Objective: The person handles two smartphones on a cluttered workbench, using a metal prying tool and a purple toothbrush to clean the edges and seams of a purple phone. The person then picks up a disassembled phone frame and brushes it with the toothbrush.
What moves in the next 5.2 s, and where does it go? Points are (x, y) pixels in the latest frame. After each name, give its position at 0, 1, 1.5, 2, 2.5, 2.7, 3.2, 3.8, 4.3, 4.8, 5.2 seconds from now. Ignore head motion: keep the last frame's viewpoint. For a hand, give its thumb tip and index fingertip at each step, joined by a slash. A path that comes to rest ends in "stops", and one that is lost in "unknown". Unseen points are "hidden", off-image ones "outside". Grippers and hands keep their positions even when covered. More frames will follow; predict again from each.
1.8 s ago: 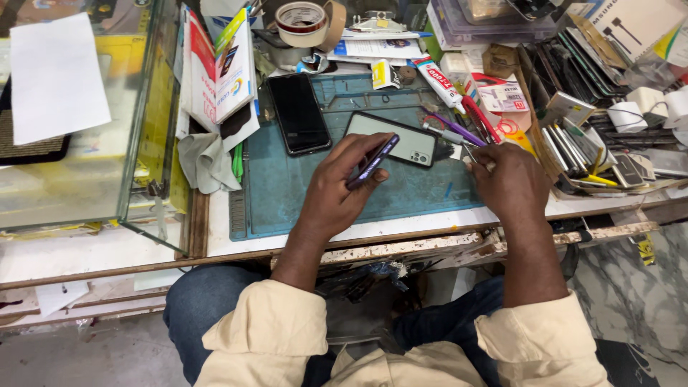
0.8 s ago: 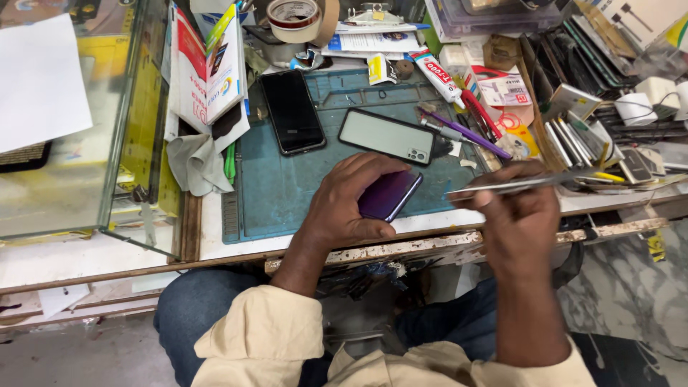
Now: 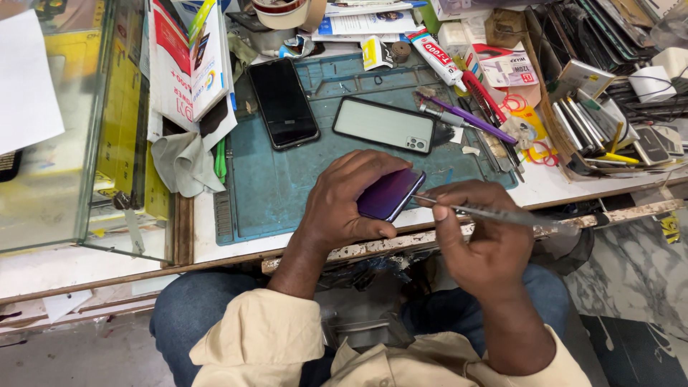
purple smartphone: (389, 195) (385, 201) (386, 203) (386, 197) (385, 200) (386, 200) (367, 177) (372, 190) (369, 203) (372, 208) (378, 212)
metal tweezers (prying tool): (495, 215) (497, 207) (471, 185) (502, 203) (482, 196) (467, 179) (492, 213) (462, 209) (486, 240) (484, 237) (480, 223)
left hand: (397, 242)/(401, 166) (393, 243)/(403, 175) (394, 243)/(403, 179) (388, 237)/(402, 172) (385, 238)/(401, 175) (384, 239)/(400, 175) (348, 209)/(385, 151) (358, 221)/(391, 164) (353, 232)/(395, 180) (368, 237)/(398, 185) (377, 239)/(401, 189)
right hand: (439, 208)/(448, 199) (441, 204)/(452, 193) (436, 195)/(442, 188) (445, 205)/(458, 197) (431, 205)/(435, 201) (440, 195)/(439, 188) (460, 200)/(463, 188) (432, 195)/(434, 184) (439, 229)/(448, 213) (426, 220)/(445, 209) (425, 218)/(439, 207)

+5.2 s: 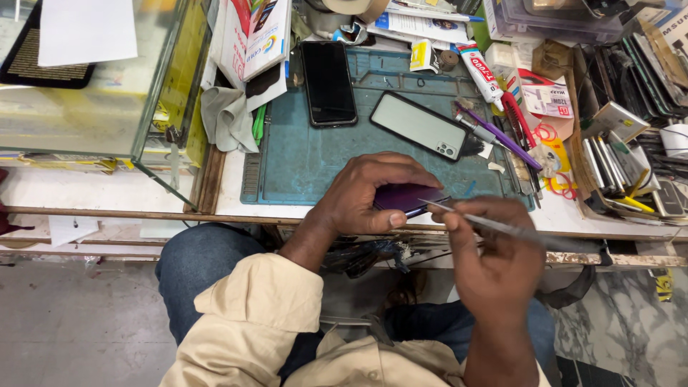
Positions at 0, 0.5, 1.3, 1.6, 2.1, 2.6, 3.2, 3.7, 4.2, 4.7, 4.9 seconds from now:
purple smartphone: (407, 200) (409, 198) (409, 199) (409, 199) (411, 201) (410, 201) (409, 202) (415, 160) (413, 158) (406, 164) (406, 147)
metal tweezers (prying tool): (505, 228) (520, 237) (519, 225) (522, 241) (520, 231) (520, 241) (521, 226) (514, 163) (513, 163) (513, 167) (498, 174)
left hand: (406, 224)/(431, 185) (405, 222)/(430, 184) (404, 223)/(430, 185) (405, 224)/(432, 186) (407, 226)/(433, 187) (408, 226)/(432, 185) (409, 228)/(432, 186) (434, 179)/(437, 145) (444, 184)/(399, 168) (422, 182)/(406, 159) (429, 172)/(405, 138)
right hand: (452, 214)/(467, 206) (465, 224)/(479, 218) (472, 214)/(478, 210) (467, 223)/(478, 218) (457, 218)/(464, 215) (467, 220)/(481, 215) (468, 211)/(479, 207) (484, 157)/(484, 156) (495, 156)/(489, 155) (486, 164)/(486, 158) (458, 172)/(462, 165)

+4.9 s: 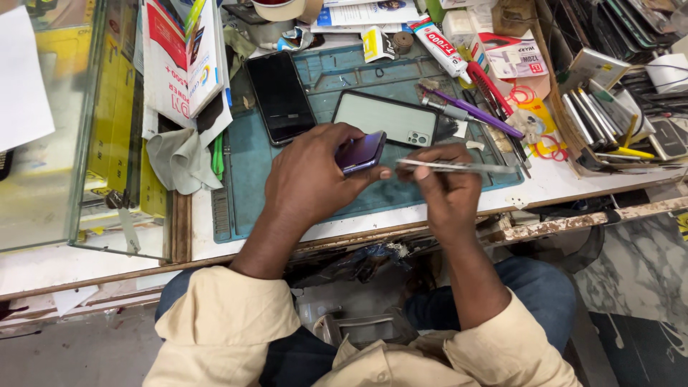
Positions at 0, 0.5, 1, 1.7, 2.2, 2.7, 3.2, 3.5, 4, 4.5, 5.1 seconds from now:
purple smartphone: (360, 154) (364, 163) (365, 167) (381, 205) (369, 171) (366, 176) (364, 176) (364, 181) (366, 194) (369, 186) (368, 179)
metal tweezers (prying tool): (458, 167) (465, 128) (465, 151) stops
purple toothbrush: (476, 112) (476, 112) (462, 104) (452, 219) (444, 162) (413, 176) (423, 181) (427, 181) (435, 189) (452, 187) (489, 122)
left hand: (389, 175)/(359, 143) (363, 177)/(359, 146) (366, 184)/(361, 154) (377, 214)/(379, 200) (381, 185)/(366, 164) (381, 186)/(367, 162) (380, 190)/(367, 169) (380, 194)/(371, 170) (355, 210)/(384, 172) (358, 202)/(380, 163) (356, 197)/(373, 159)
right hand: (422, 168)/(426, 159) (452, 142)/(460, 141) (476, 117)/(480, 102) (461, 236)/(449, 238) (438, 189)/(444, 193) (414, 196)/(423, 197) (423, 202)/(433, 205) (427, 198)/(437, 202) (431, 200)/(440, 201) (452, 194)/(457, 194) (489, 148)/(493, 138)

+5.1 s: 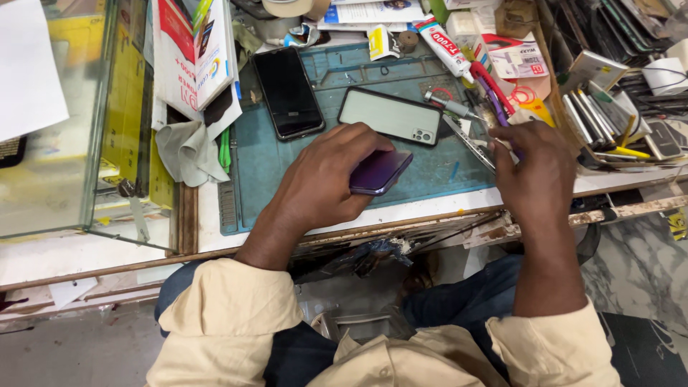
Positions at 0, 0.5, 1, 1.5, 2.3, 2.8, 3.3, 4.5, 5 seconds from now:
purple smartphone: (378, 171) (380, 175) (386, 180) (387, 181) (388, 185) (389, 186) stops
metal tweezers (prying tool): (469, 143) (490, 125) (490, 210) (484, 221) (489, 212) (482, 217) (493, 209) (489, 213) (492, 205)
purple toothbrush: (500, 114) (505, 131) stops
left hand: (366, 189)/(384, 150) (381, 189)/(388, 156) (382, 195)/(392, 159) (379, 198)/(393, 160) (377, 202)/(393, 164) (382, 204)/(394, 167) stops
right hand: (494, 143)/(498, 134) (488, 151)/(495, 130) (439, 201)/(443, 192) (429, 207)/(429, 201) (435, 206)/(438, 200) (427, 212)/(427, 203) (435, 208)/(437, 203) (428, 211)/(429, 204) (436, 207)/(440, 203)

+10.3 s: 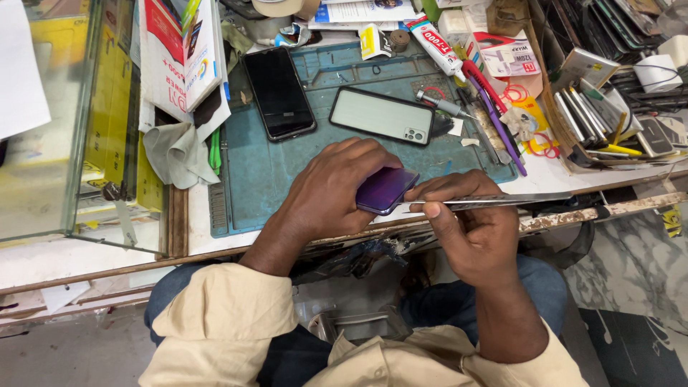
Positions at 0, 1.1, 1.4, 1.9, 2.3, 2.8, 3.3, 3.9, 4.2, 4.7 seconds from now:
metal tweezers (prying tool): (488, 201) (481, 211) (486, 208) (492, 199) (486, 211) (496, 199) (476, 119) (463, 103) stops
purple toothbrush: (501, 128) (501, 128) (501, 128) (501, 128) (501, 128) (501, 128) (501, 128) (482, 102) (493, 114) (490, 119)
left hand: (377, 207)/(392, 168) (375, 209)/(392, 167) (374, 207)/(391, 167) (373, 208)/(392, 167) (374, 206)/(392, 168) (375, 209)/(393, 169) (381, 198)/(388, 161) (392, 195)/(388, 154) stops
right hand: (429, 205)/(434, 198) (421, 208)/(426, 200) (426, 205)/(432, 199) (435, 207)/(439, 205) (423, 212)/(428, 206) (446, 213)/(443, 210) (462, 139)/(486, 129) (495, 122)/(505, 113) (504, 118)/(512, 105) (498, 128)/(503, 113)

